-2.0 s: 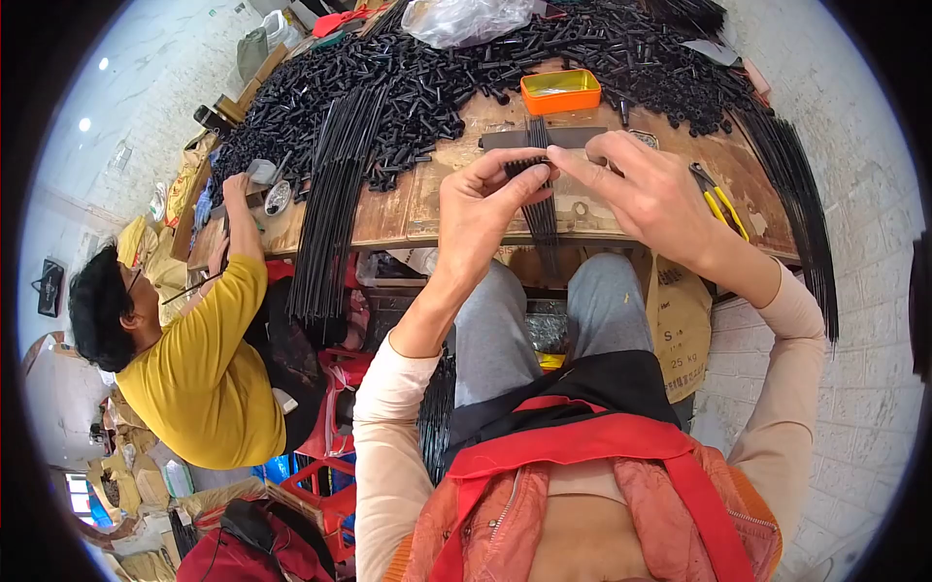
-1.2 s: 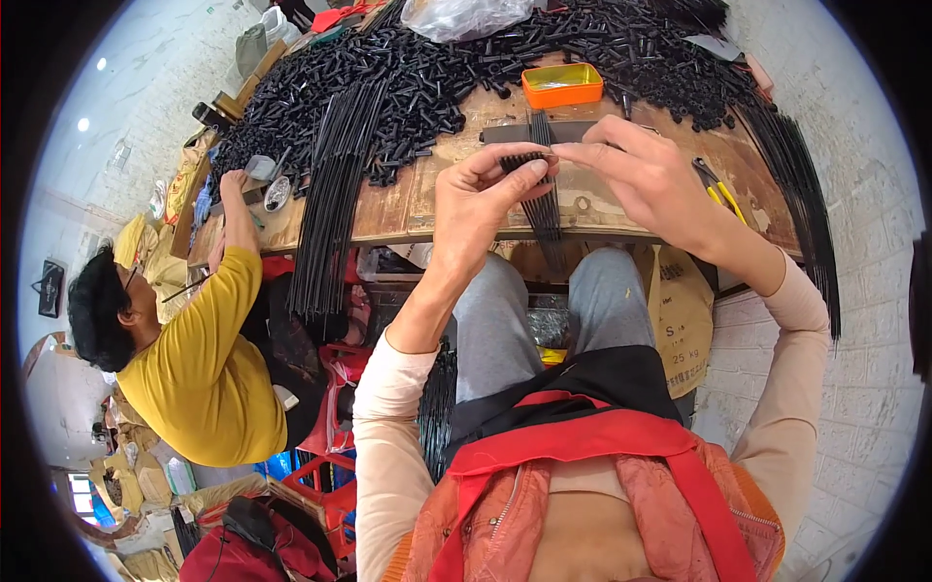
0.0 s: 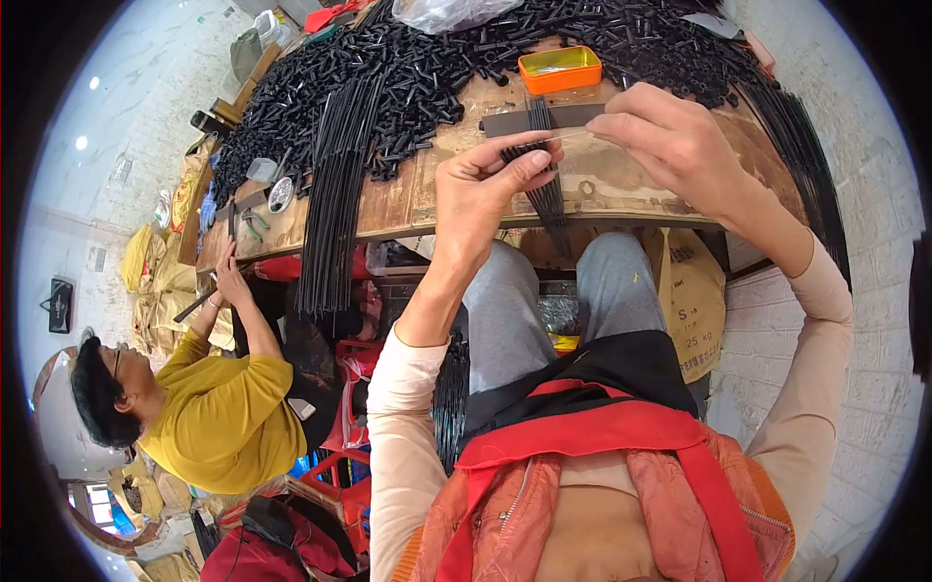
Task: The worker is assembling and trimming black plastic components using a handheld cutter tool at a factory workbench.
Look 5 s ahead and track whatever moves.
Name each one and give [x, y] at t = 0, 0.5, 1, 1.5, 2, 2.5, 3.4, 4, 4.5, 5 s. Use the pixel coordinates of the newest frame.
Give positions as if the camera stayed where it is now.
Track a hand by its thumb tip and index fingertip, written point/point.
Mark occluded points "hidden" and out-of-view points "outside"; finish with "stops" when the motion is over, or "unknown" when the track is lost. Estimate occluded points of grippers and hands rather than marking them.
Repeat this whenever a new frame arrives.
bundle of black umbrella ribs: [546, 192] [543, 190] [547, 189] [549, 176] [552, 186] [553, 188] [552, 187] [552, 185] [560, 206] [559, 236]
thin silver wire: [568, 137] [539, 136] [531, 135] [527, 210] [559, 255] [564, 253] [568, 248] [578, 249] [576, 319] [556, 394]
left hand: [541, 152]/[544, 133] [533, 155]/[536, 131] [548, 162]/[548, 133] [567, 239]/[574, 185] [573, 231]/[581, 179] [544, 224]/[582, 178] [572, 231]/[582, 177] [542, 230]/[581, 176] [554, 227]/[586, 186] [538, 235]/[584, 196]
right hand: [630, 142]/[599, 121] [616, 147]/[575, 122] [604, 133]/[558, 120] [575, 65]/[571, 60] [568, 56]/[568, 51] [583, 112]/[563, 101] [569, 101]/[566, 92] [551, 100]/[542, 95] [580, 65]/[579, 66] [574, 73]/[569, 68]

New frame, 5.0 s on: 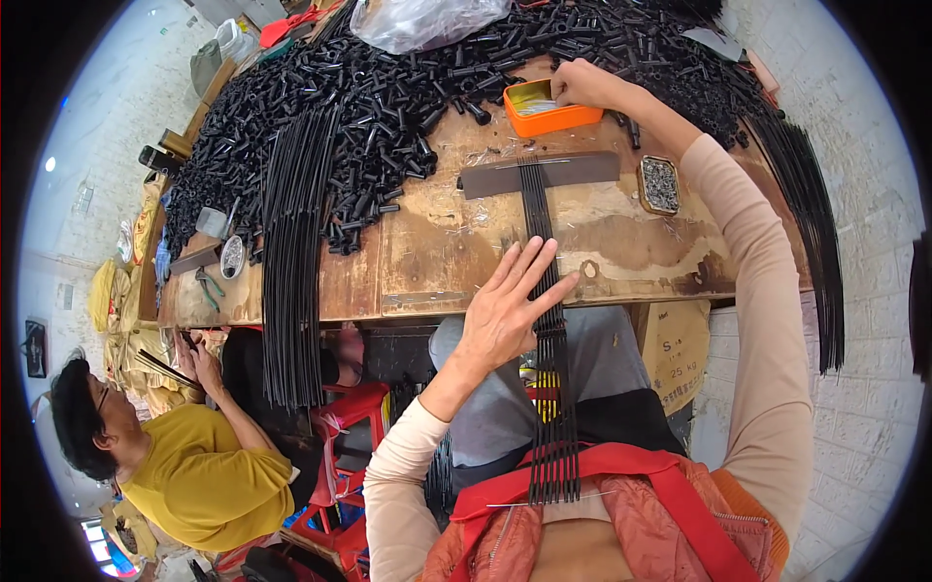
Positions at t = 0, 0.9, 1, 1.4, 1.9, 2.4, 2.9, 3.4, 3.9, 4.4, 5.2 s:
bundle of black umbrella ribs: [548, 320] [548, 328] [548, 328] [549, 327] [550, 326] [548, 326] [548, 321] [574, 238] [527, 230] [601, 383] [568, 352]
thin silver wire: [550, 501] [548, 505] [548, 505] [548, 505] [548, 505] [548, 505] [560, 462] hidden hidden hidden [559, 313]
thin silver wire: [545, 105] [524, 162] [521, 162] [523, 162] [520, 161] [514, 161] [519, 168] hidden hidden hidden [566, 318]
left hand: [522, 316]/[578, 274] [551, 315]/[574, 274] [543, 313]/[574, 274] [534, 313]/[574, 274] [541, 315]/[574, 273] [537, 316]/[572, 274] [505, 331]/[527, 261] [530, 196]/[556, 211] [522, 281]/[512, 278] [593, 349]/[587, 302] [484, 287]/[480, 294]
right hand: [561, 102]/[555, 95] [567, 157]/[542, 148] [567, 158]/[542, 148] [568, 158]/[546, 148] [552, 157]/[542, 152] [539, 158]/[526, 150] [580, 224]/[539, 169] [594, 245]/[573, 262] [704, 233]/[791, 264] [657, 250]/[612, 299] [558, 350]/[556, 340]

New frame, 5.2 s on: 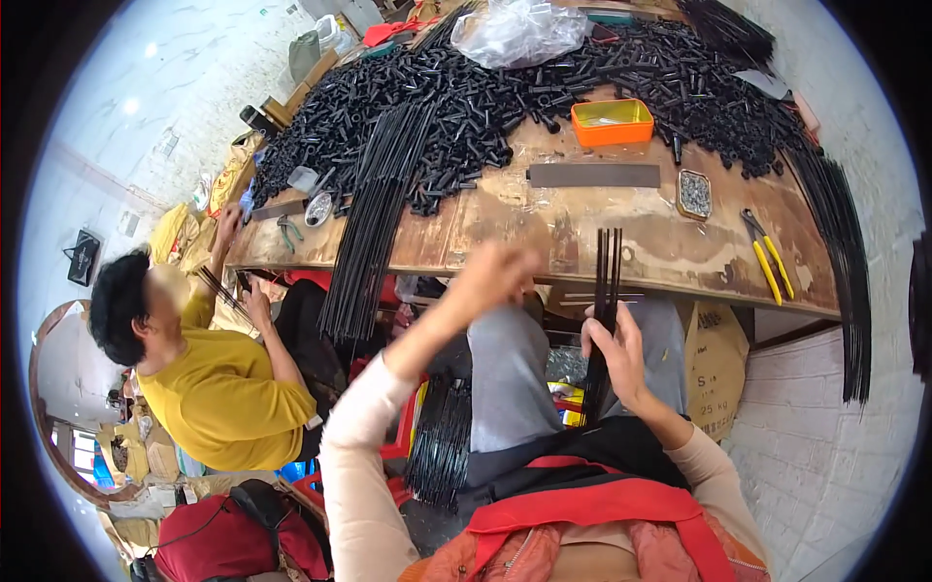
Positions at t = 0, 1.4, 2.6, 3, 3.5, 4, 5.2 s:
bundle of black umbrella ribs: [601, 327] [583, 324] [590, 440] stops
thin silver wire: [600, 303] [582, 294] [576, 324] [573, 324] [580, 323] [581, 325] [569, 333]
thin silver wire: [603, 295] [583, 290] [570, 329] [568, 329] [574, 330] [575, 333] [568, 338]
black plastic runner tube: hidden hidden hidden [513, 313] [527, 327] [538, 330] [551, 335]
black plastic top cap: hidden [493, 186] [497, 319] [493, 340] [502, 346] [508, 349] [511, 358]
left hand: [536, 260]/[533, 271] [519, 186]/[516, 182] [514, 298]/[522, 295] [509, 319]/[516, 311] [525, 330]/[534, 324] [534, 335]/[544, 330] [549, 356]/[554, 331]
right hand: [592, 322]/[592, 316] [568, 320]/[570, 322] [567, 384]/[565, 379] [566, 383]/[566, 378] [569, 385]/[570, 379] [568, 388]/[568, 381] [575, 377]/[563, 368]

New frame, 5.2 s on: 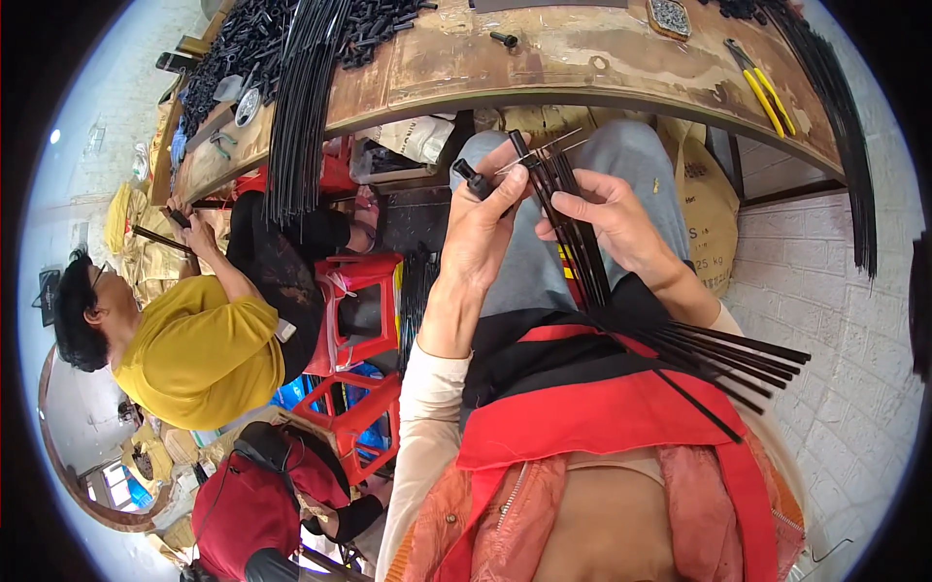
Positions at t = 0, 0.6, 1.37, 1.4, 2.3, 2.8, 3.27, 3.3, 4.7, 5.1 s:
bundle of black umbrella ribs: [590, 276] [589, 278] [591, 287] [590, 287] [584, 278] [586, 281] [583, 283] [583, 283] [586, 281] [571, 253]
black plastic top cap: [475, 180] [486, 192] [496, 201] [493, 199] [507, 108] [511, 112] [506, 122] [506, 122] [508, 124] [503, 111]
left hand: [521, 170]/[522, 145] [516, 176]/[538, 165] [523, 184]/[547, 164] [526, 182]/[549, 160] [516, 126]/[511, 111] [514, 136]/[519, 115] [527, 174]/[480, 114] [529, 176]/[475, 114] [518, 173]/[483, 120] [519, 180]/[510, 149]
right hand: [558, 194]/[541, 189] [559, 201]/[540, 194] [560, 217]/[540, 196] [559, 216]/[539, 194] [558, 201]/[537, 182] [561, 199]/[537, 178] [557, 197]/[534, 178] [557, 198]/[534, 178] [559, 198]/[533, 186] [550, 194]/[526, 180]

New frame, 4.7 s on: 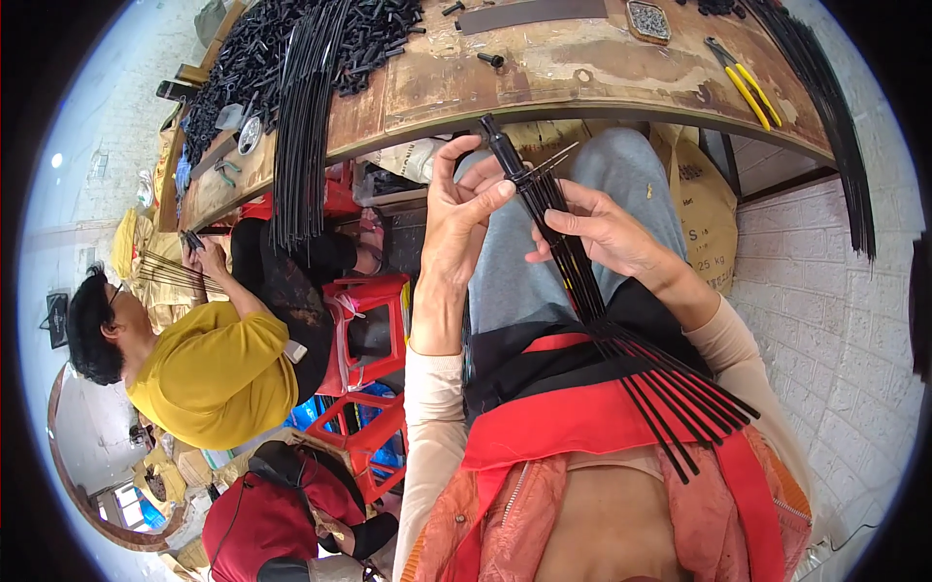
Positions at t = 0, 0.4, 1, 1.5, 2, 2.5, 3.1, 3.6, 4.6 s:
bundle of black umbrella ribs: [582, 288] [567, 263] [528, 234] [520, 219] [521, 221] [507, 217] [503, 227] [498, 211] [492, 221]
thin silver wire: [536, 175] [533, 169] [512, 163] [500, 149] [503, 152] [484, 151] [459, 167] [496, 153] [480, 156]
thin silver wire: [539, 166] [534, 158] [513, 152] [505, 139] [505, 141] [486, 141] [459, 159] [495, 143] [476, 147]
black plastic runner tube: [517, 172] [514, 166] [489, 162] [481, 150] [481, 154] [468, 154] [451, 161] [470, 146] [465, 152]
black plastic top cap: [499, 143] [493, 131] [463, 125] [453, 118] [455, 120] [441, 121] [424, 130] [440, 109] [443, 116]
left hand: [511, 189]/[476, 140] [513, 195]/[503, 166] [478, 188]/[465, 154] [478, 177]/[475, 151] [478, 185]/[471, 154] [470, 180]/[464, 148] [445, 174]/[442, 146] [502, 177]/[485, 152] [490, 175]/[482, 165]
right hand: [552, 210]/[528, 200] [543, 207]/[520, 195] [521, 203]/[520, 186] [514, 190]/[506, 186] [517, 197]/[515, 191] [509, 189]/[500, 187] [501, 187]/[489, 190] [505, 199]/[500, 194] [503, 190]/[493, 179]

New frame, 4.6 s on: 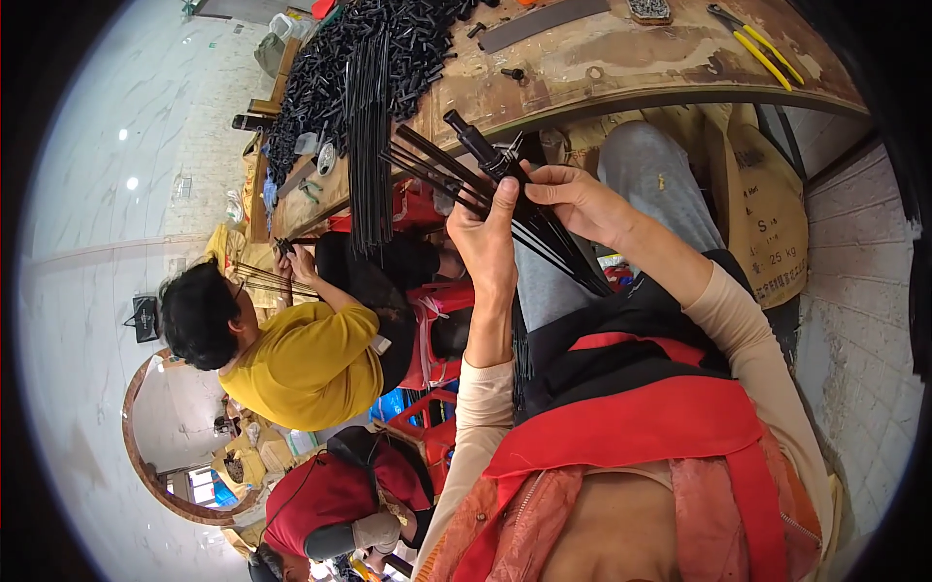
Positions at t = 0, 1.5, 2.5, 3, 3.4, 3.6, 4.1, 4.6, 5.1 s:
thin silver wire: [505, 163] [525, 179] [532, 185] [525, 184] [529, 171] [532, 171] [526, 171] [531, 178] hidden
thin silver wire: [501, 156] [522, 172] [529, 180] [522, 179] [526, 166] [529, 165] [523, 166] [527, 172] hidden
black plastic runner tube: [492, 162] [510, 176] [517, 186] [509, 182] [510, 171] [512, 170] [511, 172] [514, 171] [524, 178]
black plastic top cap: [467, 134] [484, 152] [491, 159] [481, 158] [482, 146] [484, 145] [485, 144] [487, 145] [498, 151]
left hand: [512, 178]/[508, 170] [536, 186]/[524, 180] [545, 204]/[531, 191] [542, 200]/[525, 186] [545, 185]/[528, 180] [545, 185]/[533, 177] [547, 183]/[540, 177] [536, 186]/[545, 173] [546, 192]/[561, 190]
right hand: [532, 190]/[524, 182] [545, 216]/[546, 207] [552, 224]/[556, 218] [548, 218]/[548, 207] [550, 205]/[554, 198] [551, 207]/[555, 200] [552, 199]/[550, 186] [554, 199]/[550, 201] [560, 201]/[533, 201]

